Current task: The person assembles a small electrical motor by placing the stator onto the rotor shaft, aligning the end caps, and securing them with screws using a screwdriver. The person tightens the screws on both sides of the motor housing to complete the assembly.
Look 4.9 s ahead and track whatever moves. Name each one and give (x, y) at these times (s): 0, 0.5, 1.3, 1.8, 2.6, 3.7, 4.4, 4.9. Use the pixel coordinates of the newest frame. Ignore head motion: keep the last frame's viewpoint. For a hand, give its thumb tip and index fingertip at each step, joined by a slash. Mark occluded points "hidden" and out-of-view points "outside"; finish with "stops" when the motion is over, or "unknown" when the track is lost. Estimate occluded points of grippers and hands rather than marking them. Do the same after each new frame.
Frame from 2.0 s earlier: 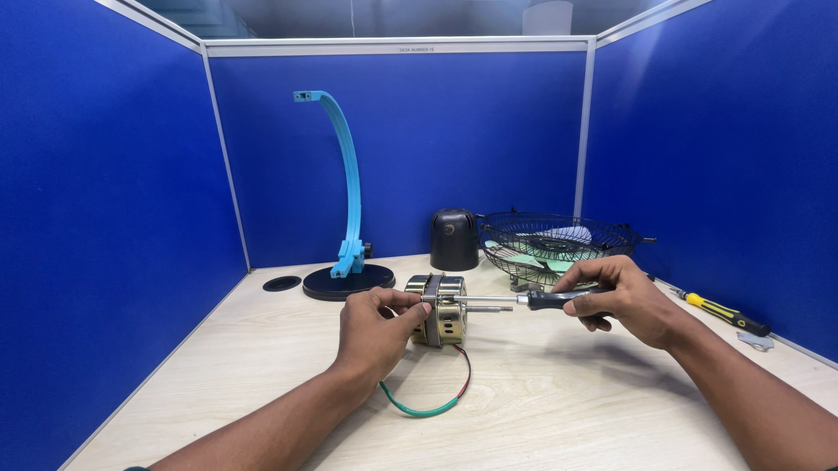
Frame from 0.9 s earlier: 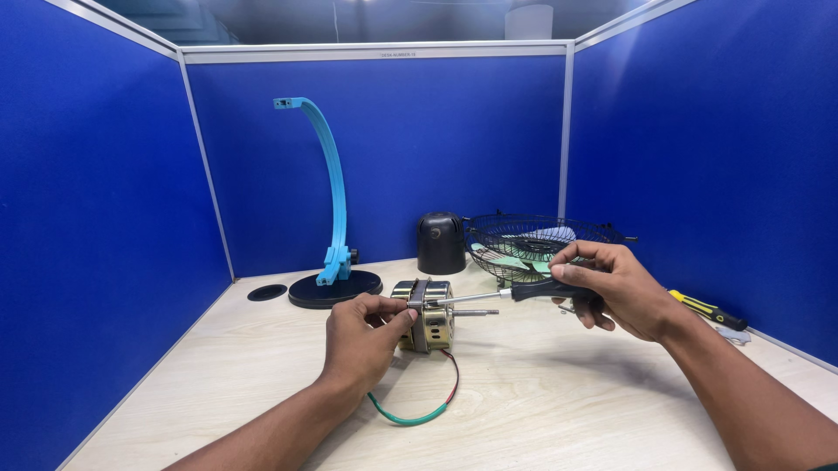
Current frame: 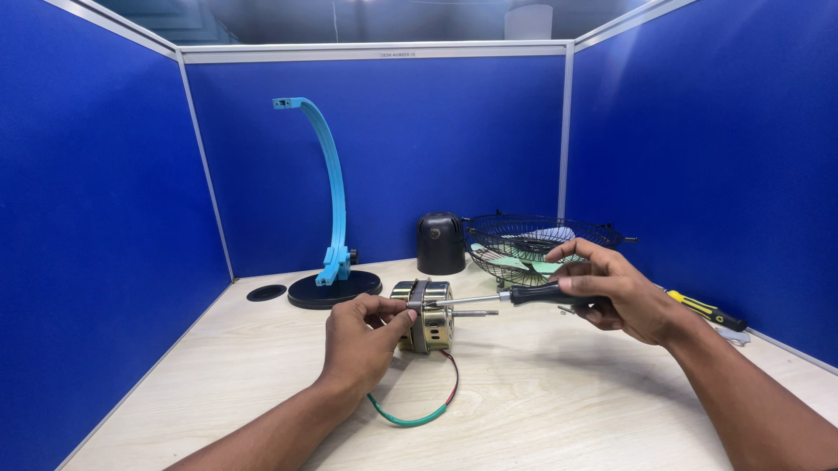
left hand: (410, 316)/(406, 317) (409, 316)/(406, 317) (410, 315)/(407, 317) (411, 318)/(403, 321) (410, 318)/(403, 321) (411, 319)/(405, 320) (411, 337)/(405, 328) (418, 335)/(414, 322)
right hand: (560, 281)/(550, 264) (560, 273)/(562, 272) (564, 263)/(561, 279) (558, 287)/(553, 267) (554, 295)/(551, 274) (556, 287)/(555, 293) (561, 274)/(558, 289) (566, 258)/(560, 280)

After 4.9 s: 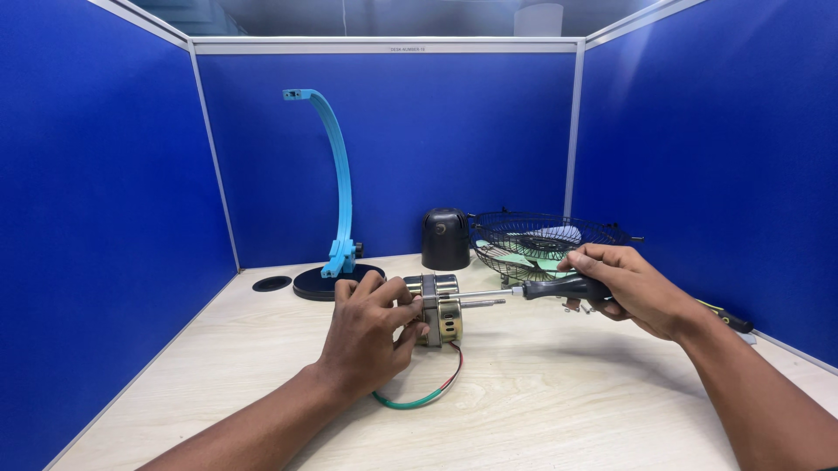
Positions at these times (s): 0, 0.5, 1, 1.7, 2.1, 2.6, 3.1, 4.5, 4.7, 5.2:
right hand: (573, 255)/(565, 277) (575, 273)/(570, 270) (577, 259)/(572, 279) (576, 260)/(571, 281) (578, 263)/(570, 281) (569, 283)/(567, 279) (573, 283)/(566, 287) (567, 279)/(556, 284) (568, 273)/(564, 288) (571, 273)/(564, 274)

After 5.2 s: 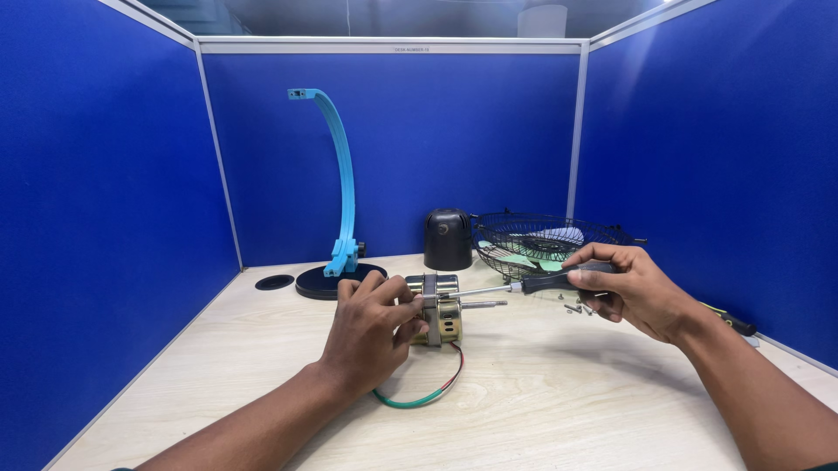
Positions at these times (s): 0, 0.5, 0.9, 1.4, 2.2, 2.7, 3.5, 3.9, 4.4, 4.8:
left hand: (425, 326)/(420, 314) (427, 325)/(420, 315) (425, 325)/(418, 316) (426, 326)/(420, 315) (422, 320)/(422, 309) (425, 319)/(421, 296) (426, 318)/(428, 294) stops
right hand: (574, 274)/(567, 275) (564, 293)/(556, 281) (568, 292)/(561, 281) (570, 276)/(566, 280) (563, 279)/(570, 299) (572, 280)/(558, 278) (569, 282)/(558, 282) (571, 276)/(563, 292) (572, 264)/(561, 276) (574, 266)/(576, 266)

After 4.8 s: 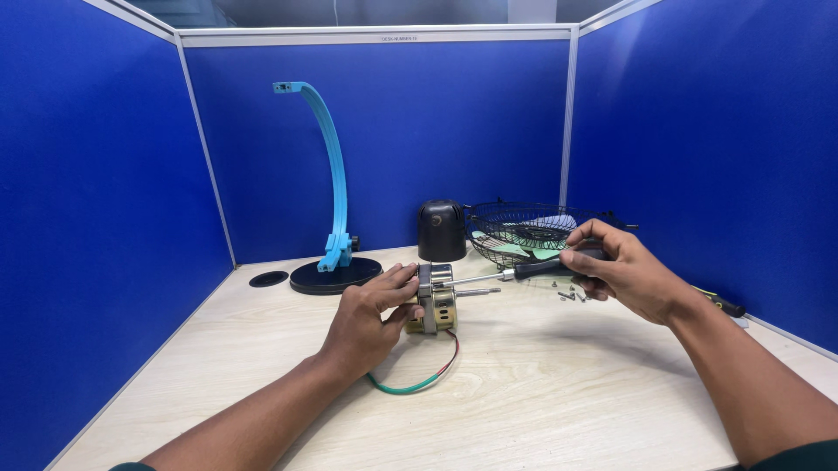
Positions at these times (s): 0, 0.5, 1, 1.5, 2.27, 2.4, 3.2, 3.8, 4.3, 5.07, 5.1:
brass-colored electric motor with wires: (428, 300) (428, 299) (428, 299) (428, 299) (428, 300) (428, 298) (428, 300) (432, 301) (438, 307) (419, 331) (419, 330)
black-handled screwdriver: (524, 271) (525, 276) (524, 272) (525, 277) (523, 276) (525, 278) (527, 276) (510, 288) (507, 298) stops
left hand: (422, 311)/(423, 284) (422, 312)/(425, 286) (423, 311)/(424, 286) (420, 311)/(423, 287) (420, 310)/(423, 286) (420, 309)/(423, 285) (420, 312)/(411, 268) (419, 285)/(405, 277) (433, 338)/(416, 280) (393, 370)/(421, 288) (395, 373)/(422, 290)
right hand: (565, 254)/(567, 255) (562, 247)/(568, 267) (568, 258)/(575, 261) (566, 252)/(567, 269) (561, 264)/(563, 264) (563, 249)/(567, 270) (566, 252)/(564, 276) (538, 287)/(532, 291) (524, 311)/(523, 291) stops

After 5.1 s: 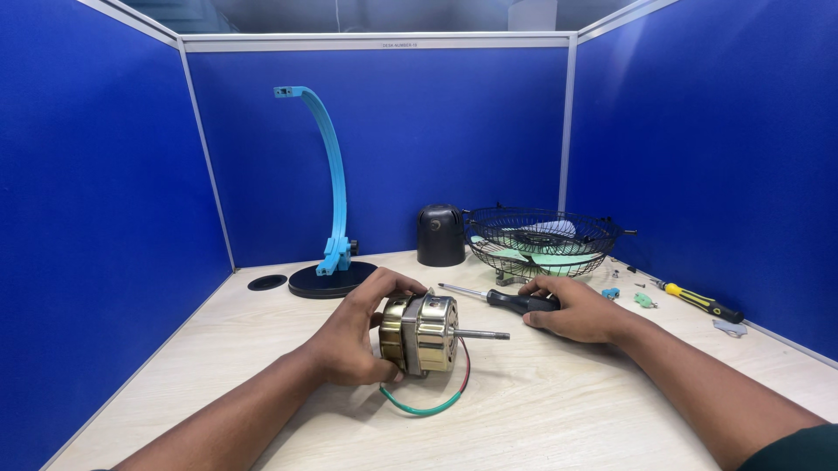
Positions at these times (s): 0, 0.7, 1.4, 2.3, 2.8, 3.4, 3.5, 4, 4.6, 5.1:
brass-colored electric motor with wires: (418, 334) (432, 320) stops
small metal screw: hidden hidden hidden hidden (547, 265) (453, 306) (450, 307) (438, 311) stops
left hand: (394, 376)/(421, 294) (434, 373)/(416, 280) (426, 368)/(418, 289) (427, 370)/(416, 290) (432, 354)/(416, 287) stops
right hand: (525, 321)/(522, 295) (524, 321)/(523, 295) (605, 272)/(606, 267) (574, 300)/(576, 302) (555, 269)/(557, 270) (463, 308)/(466, 304) (460, 311)/(463, 307) (451, 317)/(447, 307) stops

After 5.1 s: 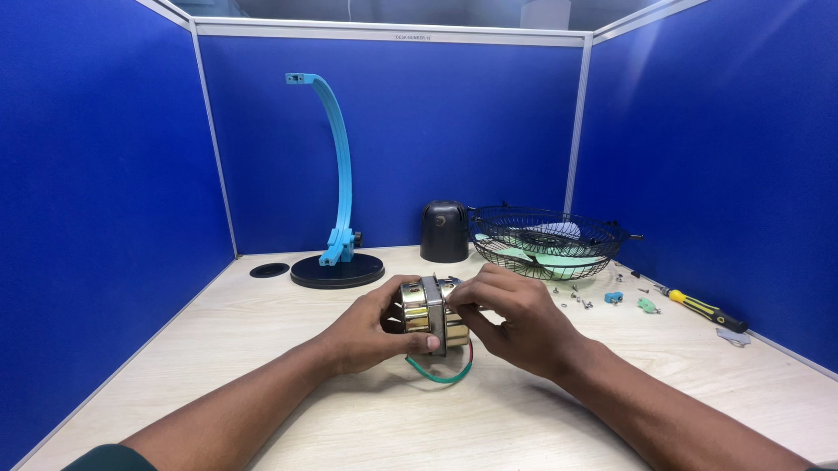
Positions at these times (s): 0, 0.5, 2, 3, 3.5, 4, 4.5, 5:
black-handled screwdriver: (506, 300) (506, 300) (506, 300) (506, 300) (505, 299) (504, 299) (506, 299) (514, 276)
tiny metal nut: hidden hidden (519, 268) (452, 280) (452, 284) hidden hidden hidden
left hand: (438, 347)/(422, 286) (438, 346)/(424, 284) (424, 303)/(414, 269) (450, 301)/(448, 295) (447, 299)/(441, 295) (416, 307)/(409, 305) (416, 316)/(409, 314) (416, 307)/(411, 305)
right hand: (458, 310)/(455, 306) (543, 266)/(544, 262) (522, 273)/(531, 279) (457, 294)/(461, 301) (466, 294)/(460, 301) (514, 299)/(521, 291) (525, 312)/(527, 302) (533, 287)/(528, 292)

